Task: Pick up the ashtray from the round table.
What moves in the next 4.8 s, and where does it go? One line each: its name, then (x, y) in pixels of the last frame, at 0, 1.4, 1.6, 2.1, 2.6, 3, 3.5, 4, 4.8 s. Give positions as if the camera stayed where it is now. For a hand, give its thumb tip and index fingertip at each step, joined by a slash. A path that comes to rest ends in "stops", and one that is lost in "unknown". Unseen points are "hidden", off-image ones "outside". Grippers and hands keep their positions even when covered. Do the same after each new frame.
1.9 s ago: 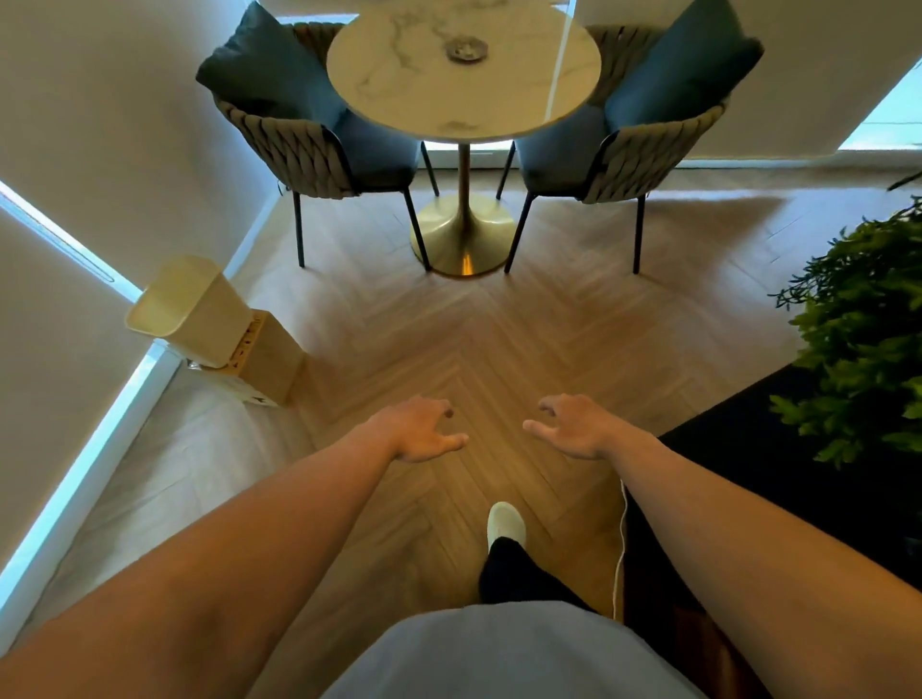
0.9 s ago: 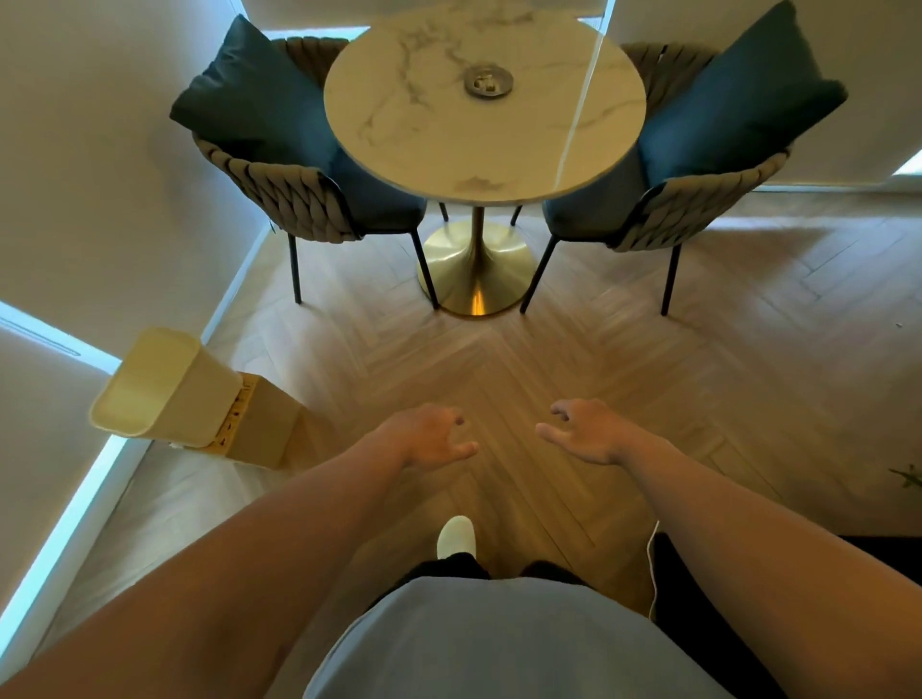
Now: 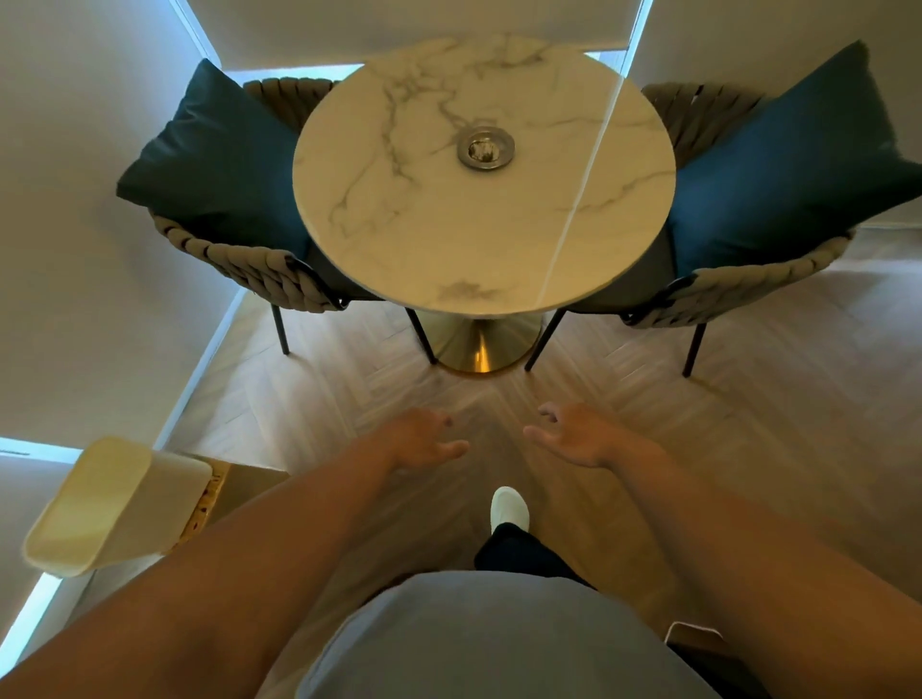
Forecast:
round metal ashtray: (486, 147) (486, 147) (486, 147) (486, 147) (484, 148) (484, 151) (477, 149) (466, 146) (451, 168)
left hand: (467, 442)/(452, 417) (472, 174)/(458, 181) (476, 160)/(461, 164) (474, 149)/(454, 137) (477, 163)/(468, 129) (478, 165)/(469, 129) (472, 160)/(463, 127) (458, 163)/(454, 122) (436, 187)/(441, 142)
right hand: (524, 429)/(540, 404) (503, 169)/(516, 176) (506, 150)/(518, 158) (504, 130)/(518, 139) (510, 134)/(514, 142) (506, 135)/(513, 146) (502, 132)/(502, 140) (481, 162)/(484, 127) (458, 192)/(479, 151)

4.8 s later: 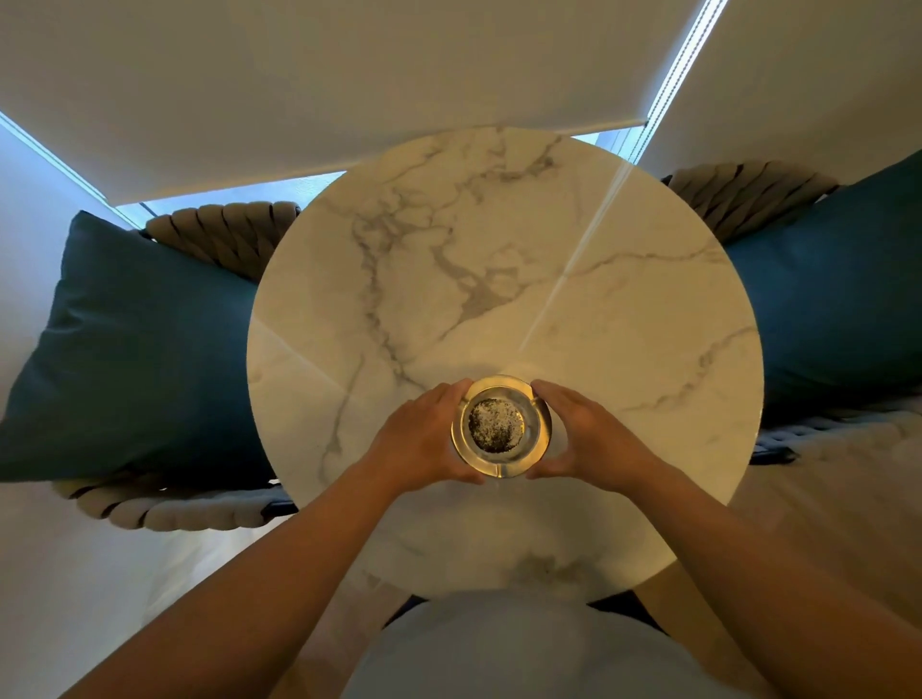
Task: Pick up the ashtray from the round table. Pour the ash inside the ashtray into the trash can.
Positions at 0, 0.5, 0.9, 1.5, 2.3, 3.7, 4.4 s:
round metal ashtray: (500, 427) (524, 501) (572, 605) outside outside outside outside
left hand: (493, 485)/(477, 383) (521, 572)/(492, 454) (595, 695)/(518, 555) outside outside outside outside
right hand: (524, 481)/(530, 385) (556, 561)/(551, 442) (627, 667)/(583, 528) outside/(466, 688) outside outside outside

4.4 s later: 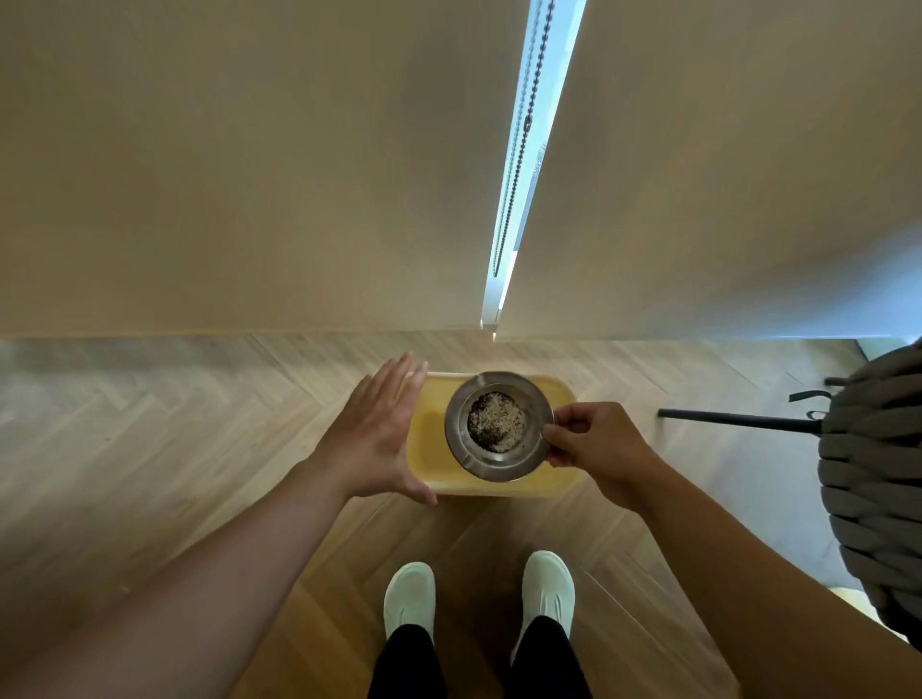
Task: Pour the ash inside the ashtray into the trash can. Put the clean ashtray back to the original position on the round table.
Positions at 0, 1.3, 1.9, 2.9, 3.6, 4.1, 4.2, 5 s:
round metal ashtray: (498, 425) (484, 430) (504, 414) (485, 422) (484, 431) (502, 504) (496, 544) outside
left hand: (442, 502)/(425, 358) (436, 498)/(421, 364) (454, 484)/(424, 359) (472, 477)/(452, 374) (482, 499)/(451, 384) (481, 622)/(456, 411) (468, 688)/(440, 428) unknown
right hand: (546, 432)/(542, 430) (521, 462)/(514, 456) (535, 427)/(534, 420) (520, 435)/(525, 385) (495, 493)/(506, 383) (513, 641)/(548, 407) outside/(559, 430) outside

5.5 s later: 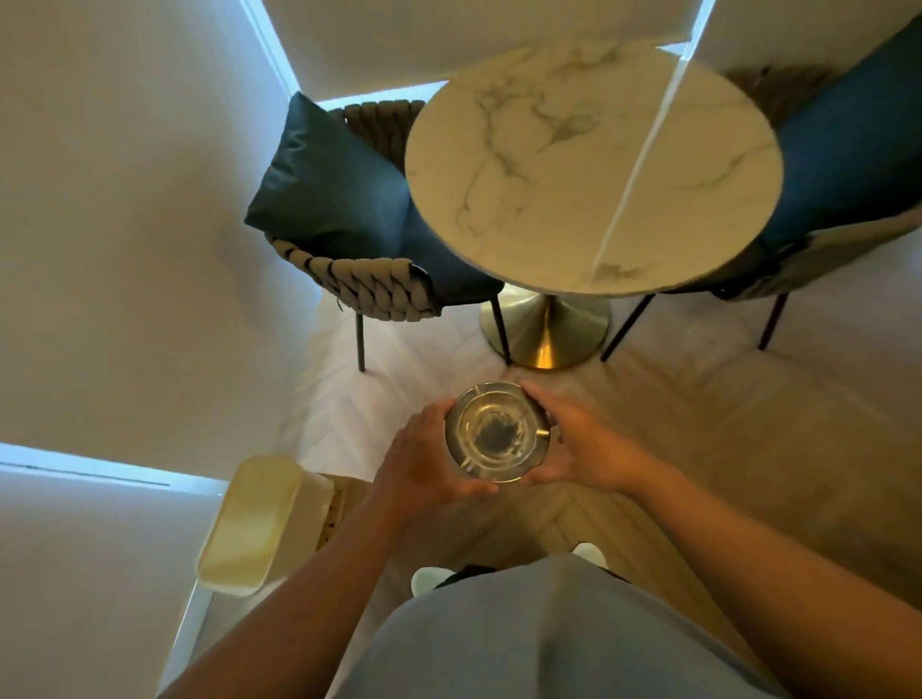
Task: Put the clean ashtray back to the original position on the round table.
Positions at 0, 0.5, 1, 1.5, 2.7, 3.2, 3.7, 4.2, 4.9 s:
round metal ashtray: (497, 431) (695, 434) (709, 368) (647, 251) (612, 133) (591, 135) (589, 138) stops
left hand: (505, 483)/(467, 398) (689, 491)/(644, 397) (699, 423)/(665, 343) (640, 301)/(617, 235) (614, 162)/(592, 128) (591, 161)/(571, 134) (587, 168)/(563, 129) (587, 166)/(559, 135) (587, 167)/(558, 139)
right hand: (517, 483)/(510, 384) (710, 489)/(712, 380) (722, 415)/(719, 324) (657, 292)/(658, 220) (623, 162)/(620, 124) (600, 161)/(606, 123) (601, 161)/(609, 121) (607, 165)/(608, 127) (600, 166)/(605, 134)

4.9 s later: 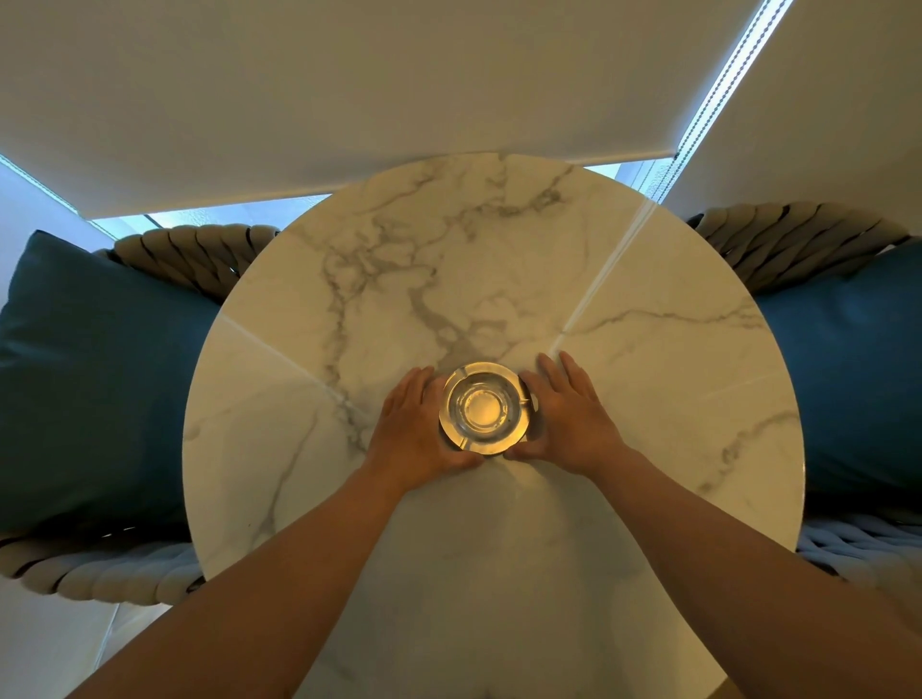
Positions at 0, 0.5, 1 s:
left hand: (481, 459)/(445, 376) (479, 455)/(443, 367) (475, 483)/(431, 388)
right hand: (504, 454)/(522, 372) (505, 453)/(525, 369) (523, 468)/(542, 381)

